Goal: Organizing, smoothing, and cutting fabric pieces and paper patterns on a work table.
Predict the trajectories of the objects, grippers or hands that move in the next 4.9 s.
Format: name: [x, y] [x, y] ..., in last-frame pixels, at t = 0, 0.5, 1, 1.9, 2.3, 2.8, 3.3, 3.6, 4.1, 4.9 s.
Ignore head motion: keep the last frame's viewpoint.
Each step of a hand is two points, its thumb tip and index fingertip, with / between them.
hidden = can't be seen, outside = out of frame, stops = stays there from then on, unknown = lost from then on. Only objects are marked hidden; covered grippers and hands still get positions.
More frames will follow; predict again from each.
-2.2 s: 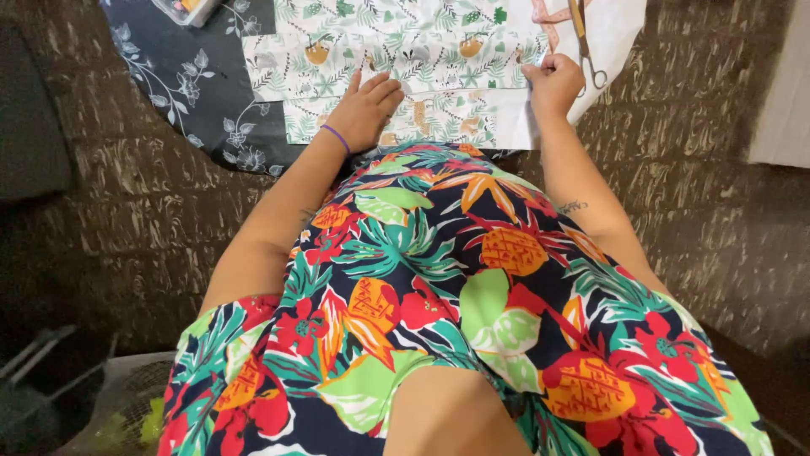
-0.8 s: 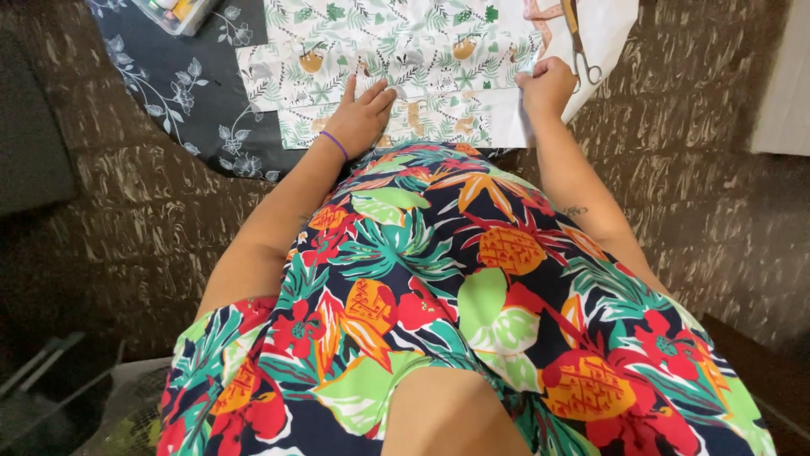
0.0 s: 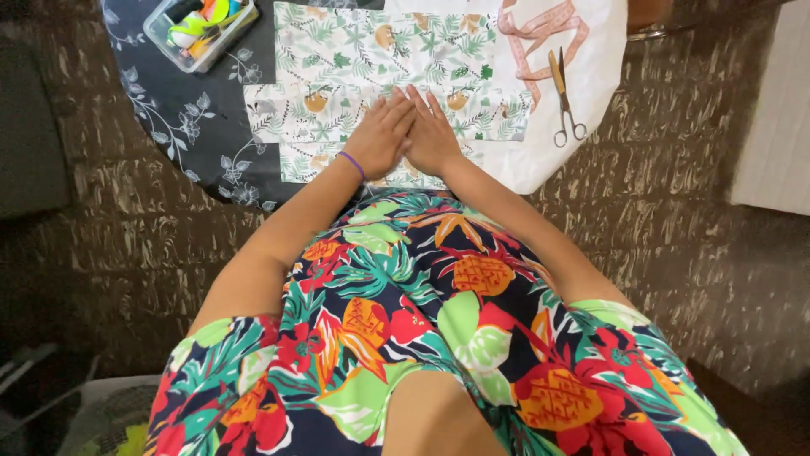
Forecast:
leaf-print fabric strip with white back: [387, 113] [400, 117] [406, 115] [408, 107] [395, 115] [394, 116] [401, 120] [400, 106] [463, 62] [455, 82]
left hand: [413, 142]/[417, 111] [347, 123]/[335, 85] [310, 92]/[324, 95] [309, 116]/[327, 90] [395, 126]/[401, 87] [332, 133]/[312, 96] [309, 136]/[263, 118] [280, 108]/[266, 99] unknown
right hand: [395, 135]/[390, 99] [468, 120]/[489, 81] [485, 119]/[492, 94] [512, 112]/[516, 103] [386, 145]/[395, 92] [449, 129]/[459, 90] [486, 133]/[500, 87] [510, 132]/[514, 119] [471, 139]/[469, 132] [457, 151]/[453, 154]

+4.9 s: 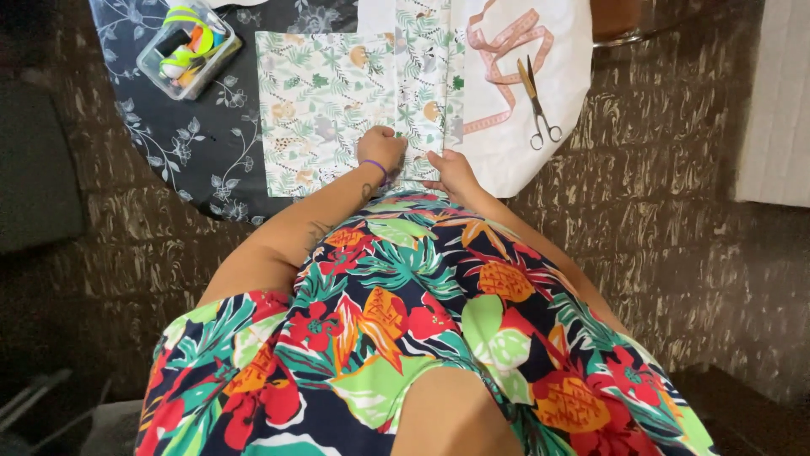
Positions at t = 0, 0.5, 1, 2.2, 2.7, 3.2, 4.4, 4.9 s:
leaf-print fabric strip with white back: [421, 82] [420, 86] [420, 85] [408, 52] [403, 31] [409, 16] stops
left hand: [404, 141]/[394, 137] [402, 138]/[396, 139] [399, 135]/[394, 139] [384, 152]/[396, 79] [386, 149]/[395, 81] [385, 149]/[395, 80] [384, 146]/[396, 78] [383, 139]/[395, 83]
right hand: [429, 149]/[427, 153] [425, 147]/[426, 154] [422, 151]/[426, 159] [394, 116]/[422, 84] [400, 3]/outside outside [393, 14]/outside unknown

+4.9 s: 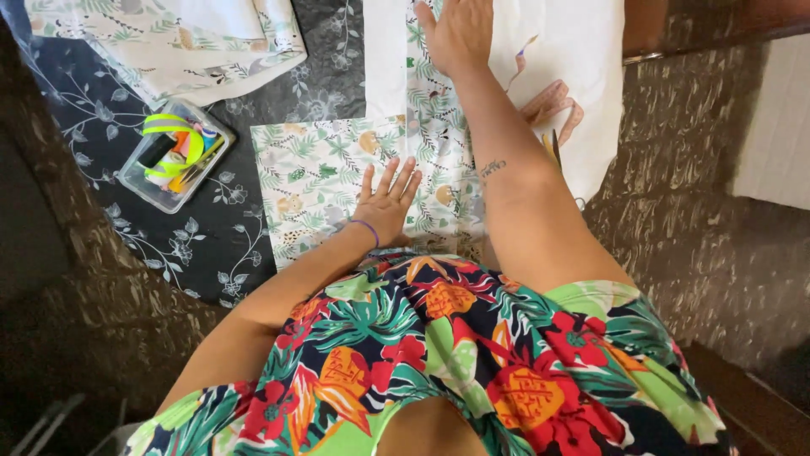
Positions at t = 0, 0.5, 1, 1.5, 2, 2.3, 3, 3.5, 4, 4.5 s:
leaf-print fabric strip with white back: [434, 108] [433, 118] [439, 136] [447, 170] [452, 168] [448, 160] [475, 169] [442, 158] [442, 181] [440, 198]
metal scissors: [554, 152] [554, 152] [554, 152] [554, 152] [554, 152] [554, 152] [554, 152] [554, 152] [563, 176] [562, 201]
left hand: [407, 234]/[418, 173] [411, 247]/[418, 175] [412, 247]/[421, 172] [428, 240]/[424, 173] [447, 208]/[433, 189] [445, 206]/[441, 194] [432, 205]/[434, 188] [399, 206]/[395, 180] [405, 262]/[410, 246] [406, 279]/[415, 253]

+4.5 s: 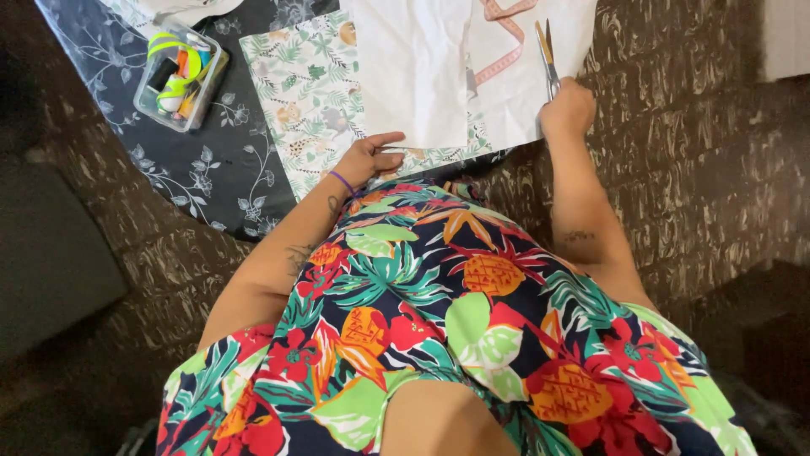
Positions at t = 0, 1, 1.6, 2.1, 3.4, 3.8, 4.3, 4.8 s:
leaf-print fabric strip with white back: [413, 61] [419, 86] [422, 97] [418, 103] [414, 107] [417, 103] [413, 88] [411, 81]
metal scissors: [551, 70] [436, 156] [428, 160] [423, 161] [421, 161] [422, 161] [422, 145] [421, 129]
right hand: [562, 98]/[560, 93] [434, 179]/[432, 192] [414, 193]/[419, 195] [406, 186]/[411, 195] [404, 184]/[412, 201] [406, 187]/[413, 203] [404, 168]/[411, 187] [406, 150]/[411, 165]

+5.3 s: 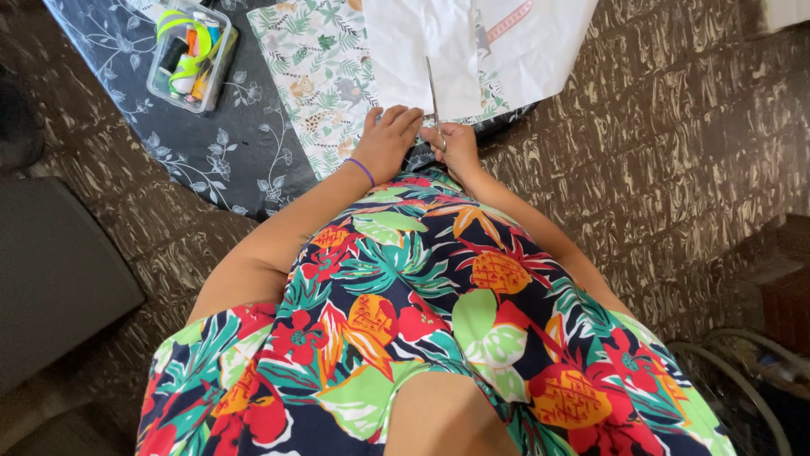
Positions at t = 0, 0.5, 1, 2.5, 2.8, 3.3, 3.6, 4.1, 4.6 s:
leaf-print fabric strip with white back: [420, 51] [421, 43] [419, 38] [411, 32] stops
metal scissors: [434, 104] [435, 87] [433, 79] [427, 69] [425, 72] [424, 53] [421, 50] [419, 57] [416, 37]
left hand: [410, 141]/[421, 119] [409, 142]/[420, 119] [406, 141]/[419, 119] [404, 143]/[417, 125] [404, 143]/[416, 127] [403, 145]/[417, 131] [403, 147]/[415, 136] [401, 148]/[416, 140] [396, 155]/[415, 151]
right hand: [420, 127]/[430, 140] [424, 105]/[430, 126] [420, 96]/[426, 119] [416, 83]/[424, 102] [410, 90]/[420, 104] [414, 67]/[421, 91] [411, 66]/[421, 91] [408, 75]/[416, 90] [408, 52]/[414, 74]

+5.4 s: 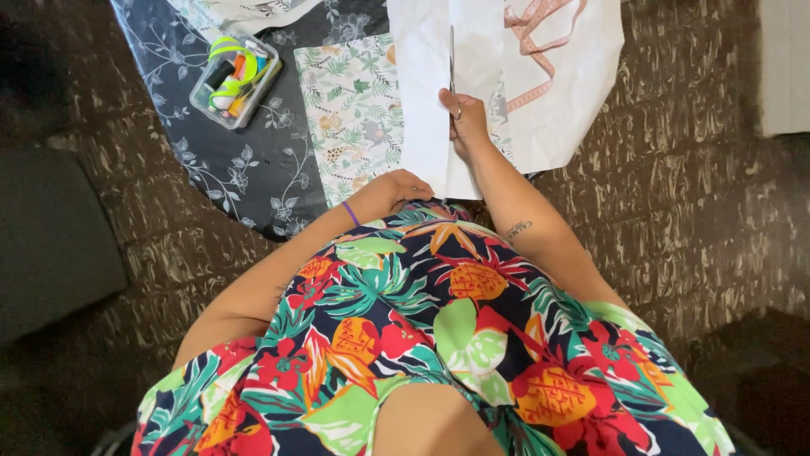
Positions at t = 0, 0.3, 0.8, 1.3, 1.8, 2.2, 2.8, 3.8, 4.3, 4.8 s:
leaf-print fabric strip with white back: [443, 79] [441, 79] [437, 74] [434, 72] [431, 75] [427, 64] [427, 71] [426, 67] [423, 64] [422, 62]
metal scissors: [452, 75] [451, 80] [449, 69] [446, 67] [448, 46] [444, 52] [441, 25] [439, 3] outside outside
left hand: [410, 197]/[431, 197] [409, 197]/[430, 197] [407, 200]/[429, 203] [406, 203]/[425, 208] [408, 212]/[423, 211] [406, 212]/[423, 211] [397, 216]/[417, 215] [403, 220]/[414, 214] stops
right hand: [439, 87]/[442, 107] [436, 91]/[442, 111] [436, 81]/[440, 102] [431, 79]/[437, 97] [433, 59]/[448, 84] [424, 65]/[451, 89] [427, 35]/[444, 62] [424, 15]/[443, 44] [421, 11]/[438, 37] [419, 1]/[435, 28]

